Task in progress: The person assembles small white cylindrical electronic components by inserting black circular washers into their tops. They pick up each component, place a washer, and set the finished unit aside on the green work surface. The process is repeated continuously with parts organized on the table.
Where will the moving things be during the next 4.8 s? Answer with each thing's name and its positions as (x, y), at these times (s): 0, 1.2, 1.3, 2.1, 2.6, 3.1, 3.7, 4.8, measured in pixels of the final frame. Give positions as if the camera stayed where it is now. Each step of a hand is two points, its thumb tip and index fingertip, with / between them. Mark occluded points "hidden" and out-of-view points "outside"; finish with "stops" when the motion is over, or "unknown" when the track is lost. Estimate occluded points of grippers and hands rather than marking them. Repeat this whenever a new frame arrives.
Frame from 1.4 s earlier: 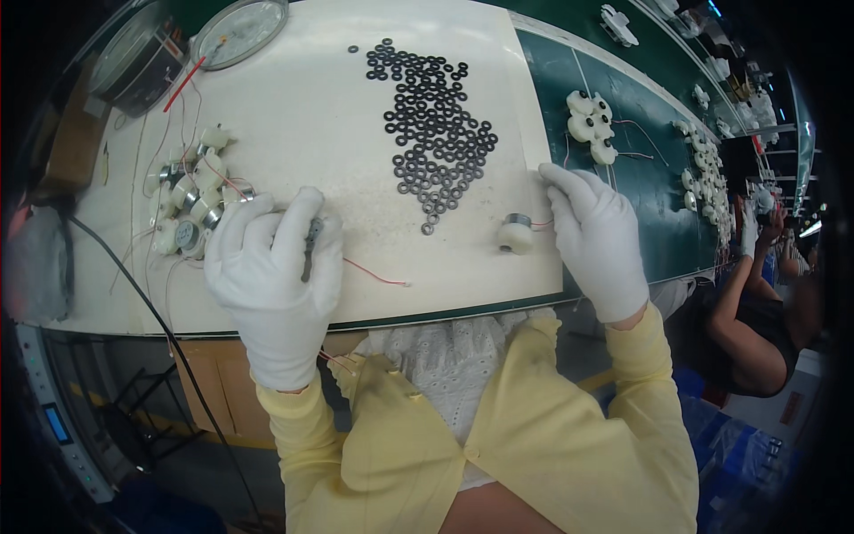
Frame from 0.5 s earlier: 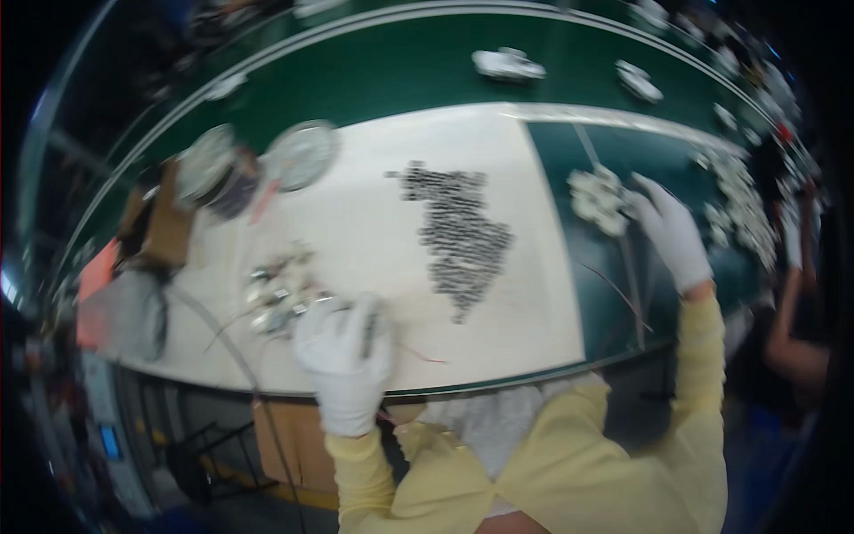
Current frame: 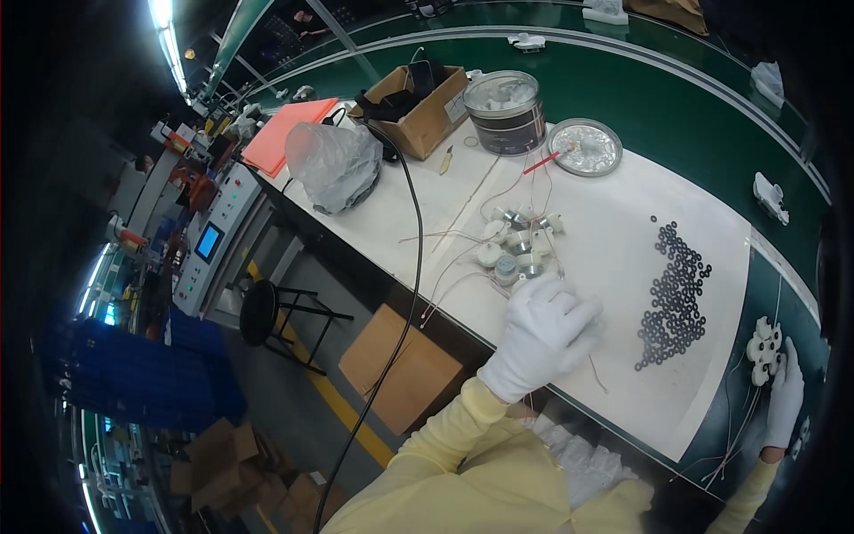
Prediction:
white geared motor with wires: hidden (709, 401) (721, 410) (712, 426) (712, 425) (698, 445) (687, 457) (702, 379)
white geared motor with wires: hidden hidden hidden (584, 243) (514, 159) (577, 355) (575, 327) (588, 373)
left hand: (593, 326)/(595, 306) (636, 423)/(661, 416) (622, 360)/(642, 341) (582, 247)/(587, 223) (517, 185)/(496, 92) (579, 370)/(588, 292) (569, 328)/(593, 282) (597, 381)/(622, 341)
right hand: (784, 361)/(788, 342) (722, 414)/(713, 364) (730, 422)/(724, 368) (727, 429)/(721, 380) (731, 417)/(722, 379) (727, 417)/(703, 425) (728, 430)/(688, 436) (704, 381)/(706, 360)

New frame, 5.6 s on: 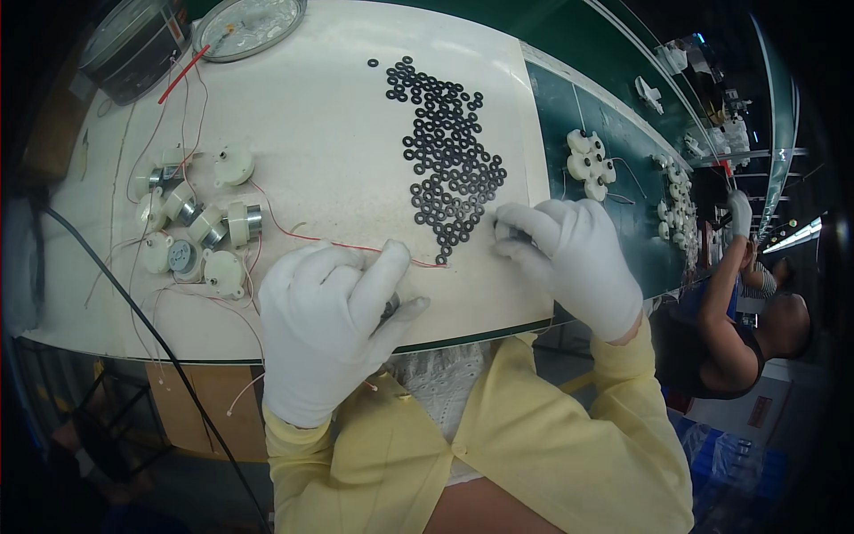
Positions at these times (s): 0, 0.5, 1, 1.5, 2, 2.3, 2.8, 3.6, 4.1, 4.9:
white geared motor with wires: (508, 232) (514, 250) (541, 225) (556, 231) (556, 231) (566, 223) (610, 144) (611, 157) stops
white geared motor with wires: (387, 307) (384, 305) (379, 298) (369, 301) (364, 301) (362, 297) (360, 294) (384, 307) (564, 275) (581, 300)
white geared motor with wires: (233, 167) (233, 167) (233, 167) (233, 167) (233, 167) (233, 167) (233, 167) (233, 167) (233, 167) (290, 139)
left hand: (398, 307)/(400, 247) (395, 305)/(401, 245) (396, 299)/(397, 245) (388, 297)/(392, 247) (388, 293)/(386, 246) (378, 292)/(381, 244) (377, 292)/(380, 244) (391, 292)/(385, 257) (486, 304)/(520, 284) (293, 134)/(275, 120)
right hand: (504, 249)/(510, 221) (515, 264)/(521, 242) (549, 210)/(547, 197) (601, 234)/(655, 152) (560, 224)/(592, 157) (556, 225)/(563, 192) (609, 162)/(600, 129) (578, 304)/(536, 240) (576, 233)/(524, 250) (606, 267)/(557, 272)

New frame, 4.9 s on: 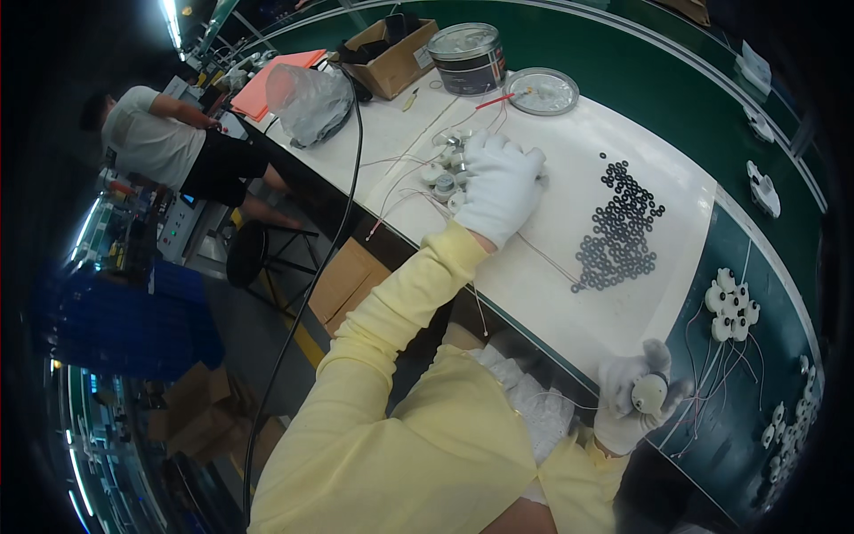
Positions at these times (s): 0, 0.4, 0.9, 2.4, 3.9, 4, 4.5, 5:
white geared motor with wires: (650, 392) (647, 369) (640, 345) (622, 325) (640, 345) (636, 348) (755, 358) (749, 342)
white geared motor with wires: (538, 178) (482, 184) (487, 257) (504, 292) (458, 278) (455, 277) (452, 271) (439, 273)
left hand: (540, 175)/(534, 161) (503, 193)/(498, 185) (486, 249)/(485, 249) (509, 281)/(509, 272) (480, 279)/(488, 265) (475, 274)/(483, 264) (472, 265)/(476, 261) (467, 266)/(468, 268)
right hand: (688, 383)/(644, 350) (668, 391)/(658, 343) (635, 349)/(657, 330) (622, 316)/(638, 309) (637, 341)/(676, 312) (609, 362)/(648, 323) (742, 362)/(766, 343) (742, 363)/(755, 349)

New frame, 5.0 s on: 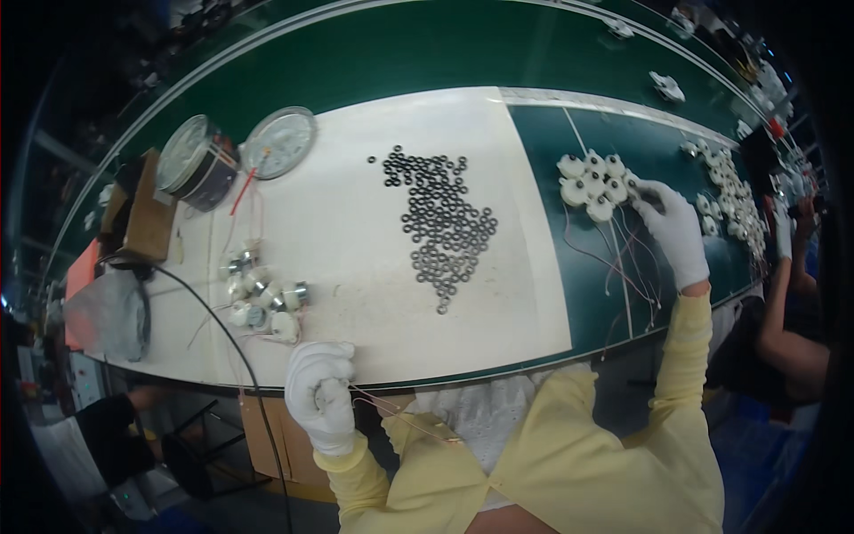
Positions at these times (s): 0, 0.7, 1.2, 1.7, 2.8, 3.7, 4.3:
white geared motor with wires: (324, 394) (518, 355) (516, 357) (610, 341) (487, 303) (529, 328) (625, 211)
white geared motor with wires: (295, 295) (295, 295) (295, 295) (314, 281) (359, 322) stops
left hand: (339, 371)/(341, 370) (502, 362)/(479, 340) (270, 281)/(239, 257) (317, 277)/(307, 259) (372, 307)/(358, 287) (367, 305)/(356, 286) (360, 308)/(352, 285)
right hand: (637, 204)/(638, 183) (507, 273)/(486, 372) (489, 280)/(455, 376) (660, 296)/(590, 330) (484, 313)/(460, 286) (533, 332)/(508, 314) (560, 285)/(581, 239)

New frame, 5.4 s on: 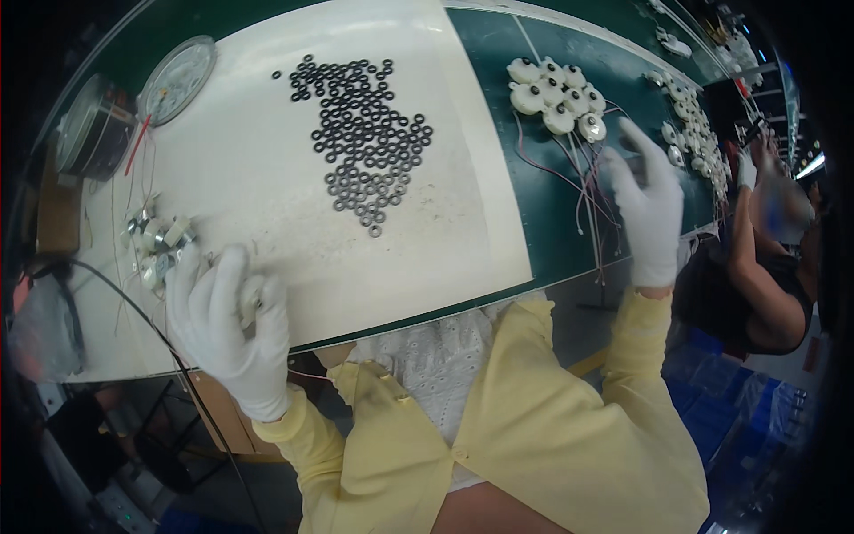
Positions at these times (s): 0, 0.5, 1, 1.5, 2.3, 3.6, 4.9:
white geared motor with wires: (254, 296) (351, 284) (505, 264) (552, 297) (432, 214) (446, 229) (615, 137)
white geared motor with wires: (191, 269) (191, 269) (191, 269) (207, 264) (235, 267) (233, 263) (229, 275)
left hand: (256, 280)/(234, 251) (473, 345)/(466, 359) (185, 263)/(167, 244) (220, 250)/(201, 232) (245, 251)/(221, 237) (250, 255)/(223, 236) (231, 271)/(203, 243)
right hand: (607, 155)/(619, 123) (591, 261)/(522, 170) (514, 202)/(449, 265) (558, 254)/(522, 253) (446, 221)/(420, 187) (438, 228)/(434, 203) (615, 143)/(609, 117)

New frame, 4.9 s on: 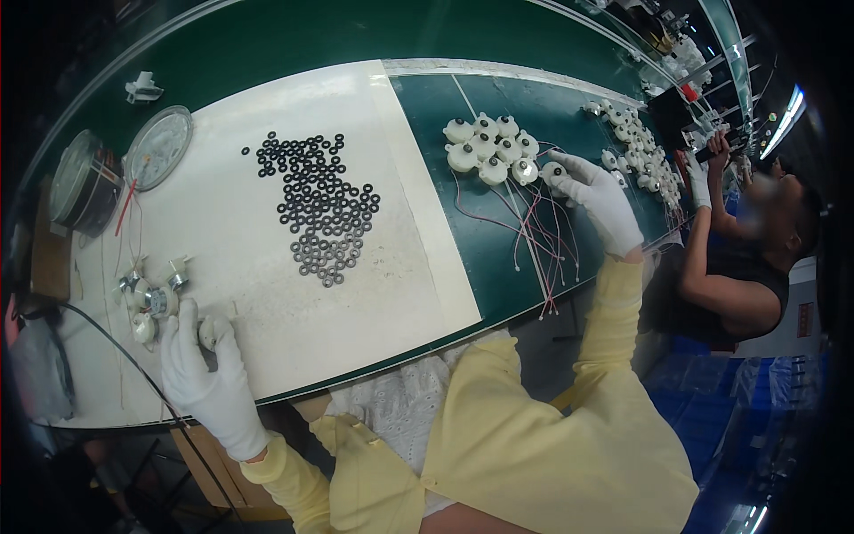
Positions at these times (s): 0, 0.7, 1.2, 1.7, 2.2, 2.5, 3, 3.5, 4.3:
white geared motor with wires: (212, 332) (196, 389) (465, 319) (426, 284) (430, 273) (414, 275) (378, 271) (360, 276) (407, 289)
white geared motor with wires: (179, 275) (179, 275) (179, 275) (192, 258) (219, 275) (260, 325) (268, 328) (270, 325) (264, 327)
left hand: (213, 329)/(187, 303) (178, 379)/(159, 363) (371, 302)/(352, 274) (198, 253)/(171, 236) (227, 267)/(206, 280) (267, 321)/(247, 316) (266, 322)/(248, 310) stops
right hand: (555, 181)/(549, 156) (583, 161)/(590, 128) (445, 237)/(400, 310) (393, 304)/(406, 263) (417, 282)/(409, 256) (418, 272)/(392, 247) (373, 265)/(368, 249) (346, 284)/(353, 264) (398, 293)/(398, 273)

